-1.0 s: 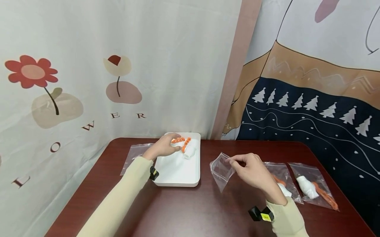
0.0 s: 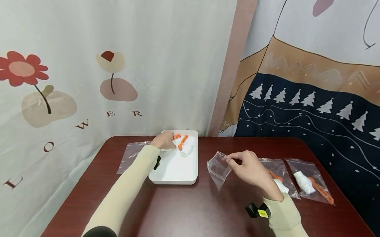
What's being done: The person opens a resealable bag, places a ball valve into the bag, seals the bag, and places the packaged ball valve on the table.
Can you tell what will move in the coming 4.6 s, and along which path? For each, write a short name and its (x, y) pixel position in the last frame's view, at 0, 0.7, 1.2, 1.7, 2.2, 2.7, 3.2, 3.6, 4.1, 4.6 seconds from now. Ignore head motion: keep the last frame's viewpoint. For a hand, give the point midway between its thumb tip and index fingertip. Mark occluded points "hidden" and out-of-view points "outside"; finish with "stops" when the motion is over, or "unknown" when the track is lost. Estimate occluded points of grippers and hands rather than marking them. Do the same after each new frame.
clear resealable bag: (218, 170) (219, 170) (220, 170) (220, 170) (219, 171) (218, 173) (217, 176) (216, 180) (218, 179) (219, 177)
white ball valve with orange handle: (172, 142) (172, 139) (175, 136) (183, 138) (193, 144) (204, 150) (215, 159) (218, 164) (218, 168) (217, 169)
left hand: (169, 145) (171, 137) (172, 133) (179, 134) (190, 138) (199, 144) (210, 154) (215, 159) (217, 164) (216, 165)

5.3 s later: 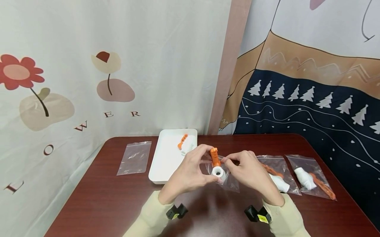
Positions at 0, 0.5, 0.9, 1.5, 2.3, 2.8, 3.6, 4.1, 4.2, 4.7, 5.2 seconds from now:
clear resealable bag: (224, 176) (217, 175) (220, 176) (213, 175) (205, 172) (207, 171) (212, 173) (214, 172) (215, 170) (215, 168) (216, 166)
white ball valve with orange handle: (218, 170) (214, 179) (224, 181) (213, 181) (203, 179) (205, 178) (217, 181) (216, 180) (216, 178) (214, 176) (215, 174)
left hand: (215, 167) (204, 166) (207, 165) (204, 164) (195, 159) (192, 157) (191, 163) (194, 166) (196, 164) (197, 157) (198, 151)
right hand: (217, 162) (218, 161) (219, 162) (211, 165) (207, 182) (211, 182) (217, 168) (223, 163) (224, 162) (226, 156) (227, 155)

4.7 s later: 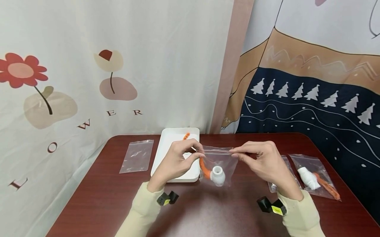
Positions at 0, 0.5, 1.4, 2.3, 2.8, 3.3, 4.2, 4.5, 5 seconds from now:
left hand: (199, 156) (200, 150) (206, 157) (213, 163) (214, 161) (214, 160) (206, 154) (203, 152) (202, 151)
right hand: (228, 155) (229, 154) (223, 155) (215, 164) (218, 164) (218, 162) (224, 160) (225, 161) (230, 160)

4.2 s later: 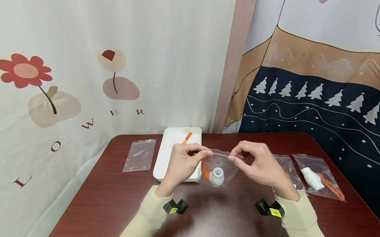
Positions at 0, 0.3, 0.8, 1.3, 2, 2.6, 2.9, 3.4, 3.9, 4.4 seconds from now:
white ball valve with orange handle: (216, 176) (212, 176) (213, 175) (215, 181) (216, 182) (212, 178) (210, 176) (207, 174) stops
left hand: (208, 154) (204, 151) (204, 151) (213, 158) (215, 160) (207, 153) (203, 150) (200, 148) stops
right hand: (226, 160) (227, 160) (232, 159) (218, 162) (215, 163) (222, 161) (225, 160) (230, 159) (223, 159) (212, 166)

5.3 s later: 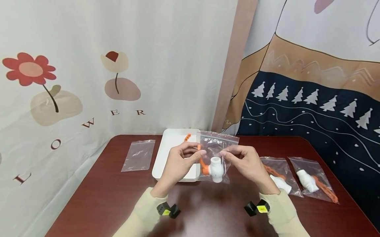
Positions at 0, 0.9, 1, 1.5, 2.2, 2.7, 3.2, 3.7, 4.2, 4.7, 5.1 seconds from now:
clear resealable bag: (216, 157) (183, 154) (177, 155) (149, 169) (132, 199) (131, 205) stops
white ball valve with orange handle: (214, 169) (184, 166) (177, 168) (150, 181) (131, 210) (129, 215) stops
clear resealable bag: (139, 155) (139, 155) (139, 155) (139, 155) (139, 155) (139, 155) (139, 155) (139, 155) (139, 156) (139, 160) (139, 164)
left hand: (199, 150) (167, 146) (161, 146) (136, 160) (121, 190) (120, 198) (117, 190) (131, 164) (139, 156) (139, 165) (138, 168)
right hand: (216, 155) (197, 169) (195, 171) (189, 179) stops

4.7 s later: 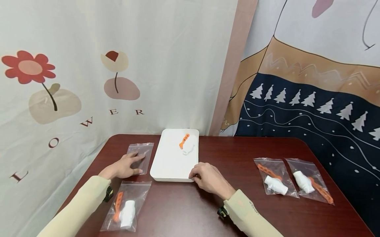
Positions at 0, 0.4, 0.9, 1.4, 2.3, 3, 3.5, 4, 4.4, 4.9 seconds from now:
clear resealable bag: (138, 159) (138, 163) (137, 163) (137, 163) (135, 163) (135, 155) (138, 151) (143, 148) (157, 148) (180, 154)
left hand: (138, 164) (137, 167) (128, 150) (126, 153) (125, 149) (126, 139) (130, 134) (139, 131) (151, 130) (171, 137)
right hand: (187, 179) (187, 179) (187, 179) (187, 179) (187, 179) (187, 179) (186, 180) (186, 180) (189, 174) (203, 152)

